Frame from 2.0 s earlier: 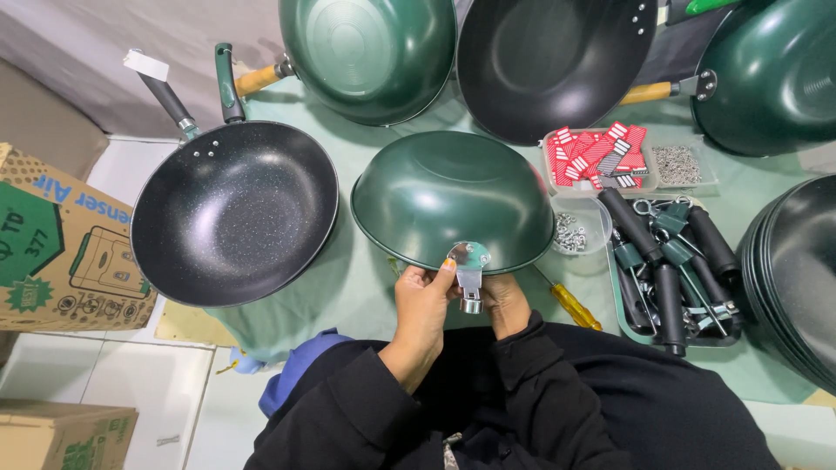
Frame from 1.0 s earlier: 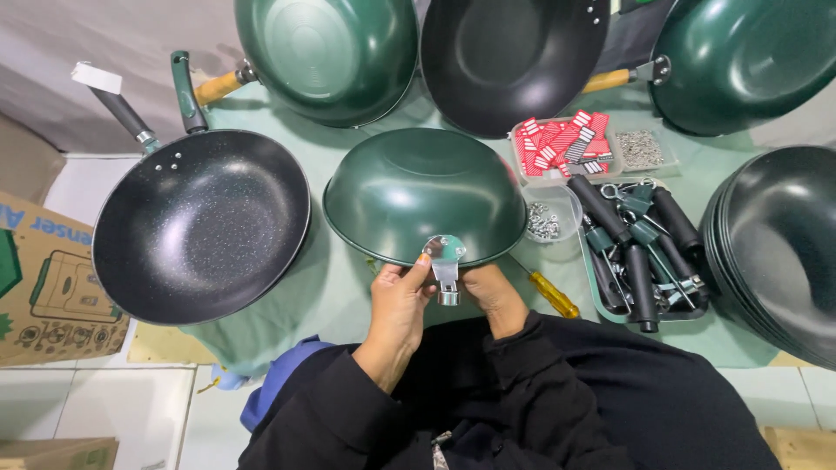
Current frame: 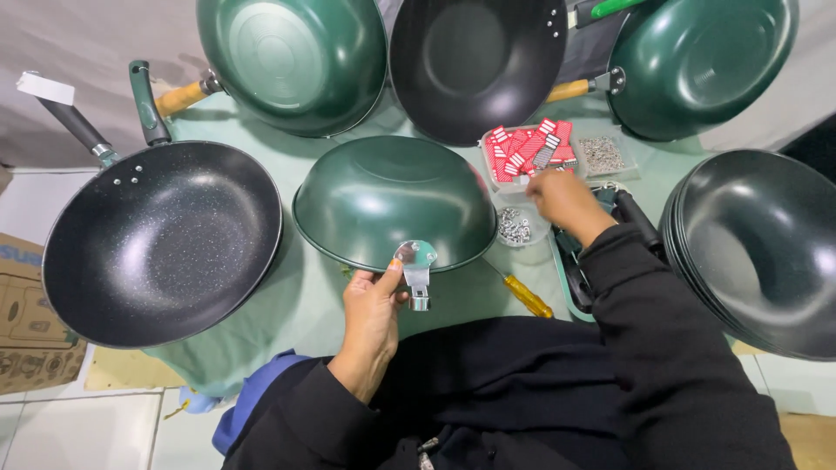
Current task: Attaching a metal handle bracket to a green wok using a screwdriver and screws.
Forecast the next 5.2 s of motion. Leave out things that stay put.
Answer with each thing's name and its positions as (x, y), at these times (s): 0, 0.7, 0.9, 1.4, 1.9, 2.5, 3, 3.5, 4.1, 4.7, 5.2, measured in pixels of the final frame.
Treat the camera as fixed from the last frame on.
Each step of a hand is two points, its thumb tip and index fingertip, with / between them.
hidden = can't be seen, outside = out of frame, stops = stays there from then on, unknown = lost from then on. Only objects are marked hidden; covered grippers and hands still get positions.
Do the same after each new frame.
metal handle bracket: (417, 273) (417, 275) (419, 274) (421, 272) (421, 282) (421, 287) (425, 288) stops
right hand: (534, 196)/(529, 195) (514, 209)/(516, 216) (516, 211)/(520, 218) (523, 180)/(517, 176) (411, 258)/(404, 262) (400, 260)/(407, 263) (401, 263)/(411, 263) (403, 266)/(420, 263) (407, 261)/(421, 265) (409, 264)/(412, 262) (410, 258)/(419, 265)

